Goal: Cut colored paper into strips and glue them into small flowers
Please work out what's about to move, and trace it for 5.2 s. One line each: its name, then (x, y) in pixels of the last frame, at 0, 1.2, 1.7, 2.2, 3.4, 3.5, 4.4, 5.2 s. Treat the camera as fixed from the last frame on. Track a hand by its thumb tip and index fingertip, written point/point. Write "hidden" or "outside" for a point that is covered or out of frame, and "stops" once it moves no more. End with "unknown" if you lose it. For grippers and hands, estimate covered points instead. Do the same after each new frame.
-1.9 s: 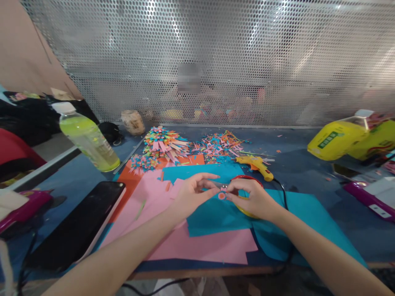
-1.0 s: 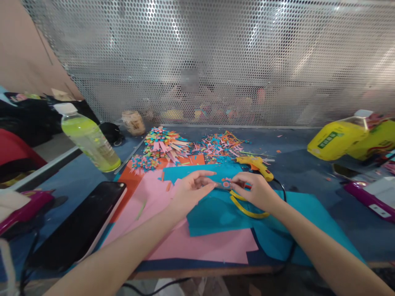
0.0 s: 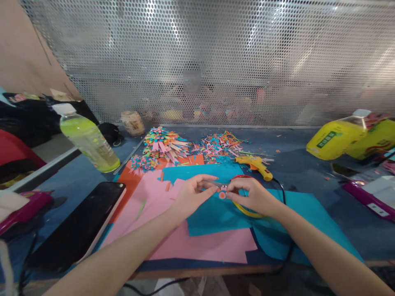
small multicolored paper flower: (222, 192) (223, 191) (223, 193) (223, 191) (223, 194) (224, 194) (219, 190) (220, 208)
small pink paper sheet: (176, 188) (176, 188) (176, 188) (176, 188) (176, 188) (176, 188) (188, 195) (185, 187)
left hand: (219, 187)/(218, 180) (219, 185)/(218, 179) (220, 189)/(219, 181) (223, 193)/(220, 183) (221, 191)/(220, 180) (221, 191)/(219, 180) (196, 179)/(199, 171) (200, 198)/(208, 186)
right hand: (226, 194)/(228, 198) (228, 193)/(229, 197) (228, 195)/(229, 200) (227, 195)/(228, 200) (228, 197)/(228, 203) (228, 197)/(229, 201) (227, 191)/(219, 191) (227, 207)/(219, 202)

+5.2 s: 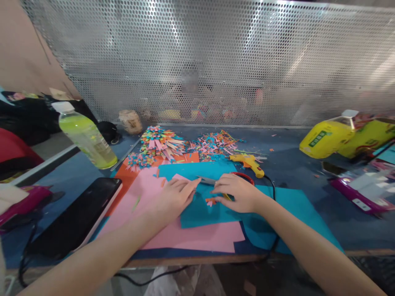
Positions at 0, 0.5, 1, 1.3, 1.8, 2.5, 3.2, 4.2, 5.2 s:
small pink paper sheet: (177, 182) (177, 185) (171, 184) (171, 184) (158, 183) stops
small thin paper strip: hidden hidden hidden hidden (215, 131) (197, 156) (194, 182) (196, 188) (195, 183)
left hand: (193, 193)/(201, 182) (183, 186)/(188, 176) (183, 186)/(185, 176) (184, 185)/(186, 175) (181, 187)/(186, 179) (186, 178)/(187, 171) (192, 183)/(193, 176) (192, 191)/(198, 181) (193, 185)/(193, 175)
right hand: (217, 200)/(210, 196) (211, 200)/(195, 186) (212, 196)/(197, 182) (211, 192)/(200, 175) (214, 132)/(215, 132) (203, 154)/(198, 154) (197, 186)/(196, 190) (203, 190)/(202, 199) (199, 188)/(199, 190)

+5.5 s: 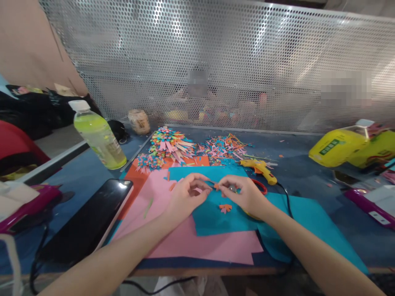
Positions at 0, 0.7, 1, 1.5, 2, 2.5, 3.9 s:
small multicolored paper flower: (225, 209) (225, 209) (225, 209) (225, 209) (225, 207) (221, 202) (220, 196)
left hand: (211, 190)/(208, 181) (209, 201)/(215, 199) (208, 198)/(214, 196) (206, 198)/(214, 190) (213, 209)/(220, 193) (216, 210)/(222, 192) (217, 198)/(217, 186)
right hand: (221, 188)/(219, 191) (230, 147)/(223, 141) (232, 162)/(232, 165) (228, 220)/(218, 204) (229, 204)/(220, 200) (229, 204)/(220, 202) (225, 202)/(220, 191)

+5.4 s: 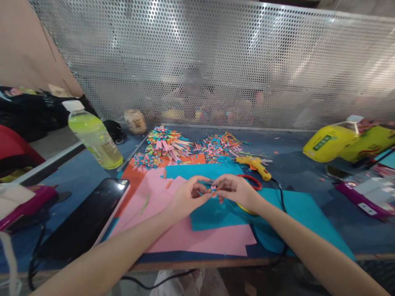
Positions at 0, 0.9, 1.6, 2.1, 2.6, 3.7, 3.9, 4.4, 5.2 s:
small multicolored paper flower: (214, 191) (215, 190) (216, 188) (221, 180) (220, 182) (223, 181) (222, 181) (218, 184) (217, 184)
small pink paper sheet: (176, 187) (176, 187) (179, 190) (187, 188) stops
left hand: (213, 194)/(211, 182) (209, 192)/(211, 183) (168, 182)/(175, 178) (195, 196)/(205, 184) (200, 199)/(215, 179) (214, 216)/(230, 189) (218, 214)/(230, 188) (239, 247)/(247, 246) (208, 181)/(212, 176)
right hand: (216, 193)/(214, 186) (219, 192)/(217, 186) (222, 191)/(215, 190) (226, 181)/(224, 180) (226, 183)/(222, 182) (228, 180)/(224, 179) (228, 181)/(224, 180) (225, 187)/(220, 186) (224, 189)/(223, 182)

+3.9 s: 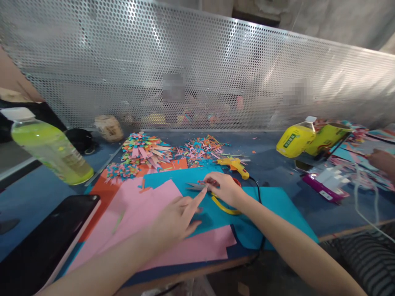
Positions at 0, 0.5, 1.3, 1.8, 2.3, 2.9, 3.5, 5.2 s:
small multicolored paper flower: (203, 184) (199, 188) (197, 188) (196, 192) (196, 194) (197, 193) (199, 193) (192, 211)
left hand: (198, 219)/(207, 192) (216, 251)/(223, 249) (185, 187)/(189, 181) (191, 191)/(193, 184) (193, 194)/(193, 186) (170, 192)/(173, 177) (167, 203)/(171, 184) (165, 198)/(163, 177)
right hand: (207, 184)/(204, 183) (205, 190)/(200, 190) (202, 193)/(202, 186) (199, 197)/(198, 191) (198, 195)/(199, 195) (203, 193)/(194, 193) (204, 190)/(197, 190) unknown

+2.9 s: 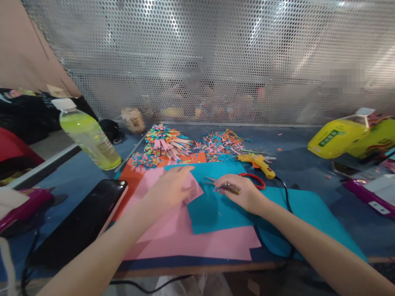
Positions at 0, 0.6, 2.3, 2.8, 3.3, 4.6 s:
small multicolored paper flower: (219, 189) (221, 190) (214, 207) stops
scissors with red and yellow handles: (236, 188) (236, 188) hidden (237, 186) (245, 180) (243, 185)
small pink paper sheet: (186, 189) (185, 188) (184, 188) (182, 171) (190, 159) (198, 161)
left hand: (192, 186)/(194, 170) (188, 195)/(191, 177) (185, 191)/(183, 170) (183, 167)/(182, 166) (191, 163)/(184, 156) (195, 166)/(192, 167)

